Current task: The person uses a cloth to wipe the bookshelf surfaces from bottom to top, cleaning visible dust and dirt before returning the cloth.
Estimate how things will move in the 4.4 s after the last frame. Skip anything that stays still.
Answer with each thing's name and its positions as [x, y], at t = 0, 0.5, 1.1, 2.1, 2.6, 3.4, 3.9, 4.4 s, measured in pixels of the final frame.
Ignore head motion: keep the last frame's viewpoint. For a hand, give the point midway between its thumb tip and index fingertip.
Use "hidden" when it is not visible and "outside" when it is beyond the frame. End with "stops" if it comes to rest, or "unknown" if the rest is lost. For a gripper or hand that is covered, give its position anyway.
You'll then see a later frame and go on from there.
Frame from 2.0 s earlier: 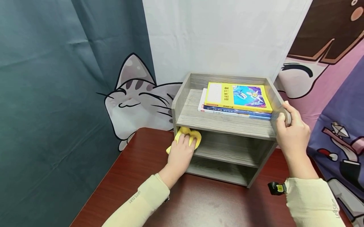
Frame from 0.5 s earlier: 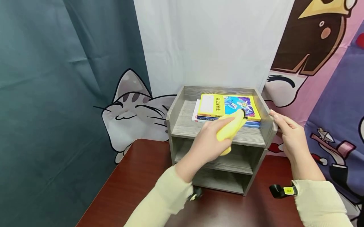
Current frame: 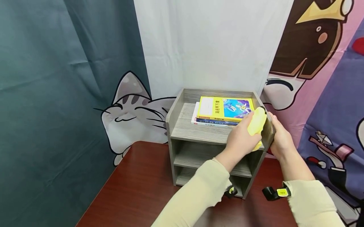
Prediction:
yellow cleaning cloth: [257, 125] [264, 130] [267, 134] [245, 132] [242, 134] [219, 128] [197, 125] [182, 124]
left hand: [257, 123] [267, 129] [267, 141] [262, 146] [261, 143] [231, 135] [209, 130] [194, 128]

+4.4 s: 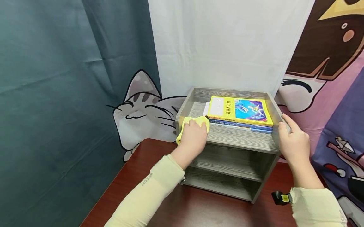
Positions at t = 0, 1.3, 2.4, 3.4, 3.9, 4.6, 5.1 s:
yellow cleaning cloth: [191, 124] [185, 117] [187, 107] [191, 103] [190, 100] [193, 90] [193, 94]
left hand: [204, 129] [200, 128] [198, 118] [203, 111] [204, 105] [207, 91] [204, 102]

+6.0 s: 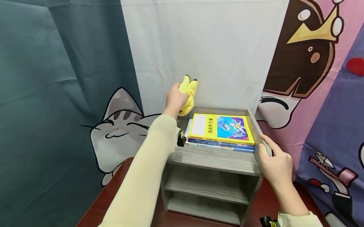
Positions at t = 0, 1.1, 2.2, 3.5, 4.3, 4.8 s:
yellow cleaning cloth: [189, 95] [190, 110] [218, 103] [246, 106] [249, 117] [252, 120]
left hand: [183, 92] [183, 112] [211, 105] [245, 106] [247, 117] [248, 119]
right hand: [264, 140] [263, 141] [264, 140] [271, 139] [267, 138] [267, 137]

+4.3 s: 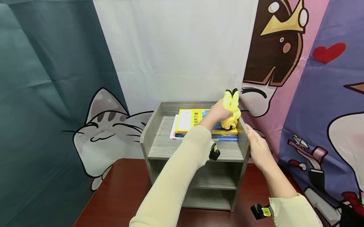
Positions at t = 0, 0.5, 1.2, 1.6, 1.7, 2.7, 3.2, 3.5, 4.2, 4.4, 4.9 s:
yellow cleaning cloth: [231, 109] [233, 112] [235, 117] [236, 122] [235, 125] [237, 133] [236, 136] [231, 139] [151, 133] [130, 134] [122, 145]
left hand: [229, 109] [231, 111] [233, 117] [233, 122] [232, 123] [234, 133] [233, 134] [227, 138] [149, 136] [128, 138] [118, 148]

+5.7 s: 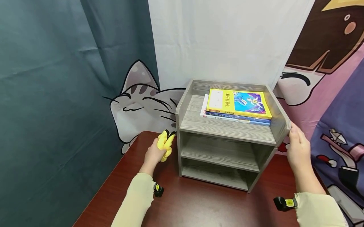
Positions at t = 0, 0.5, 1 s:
yellow cleaning cloth: [166, 144] [170, 154] [169, 156]
left hand: [162, 146] [166, 158] [168, 160]
right hand: [293, 125] [299, 139] [313, 149]

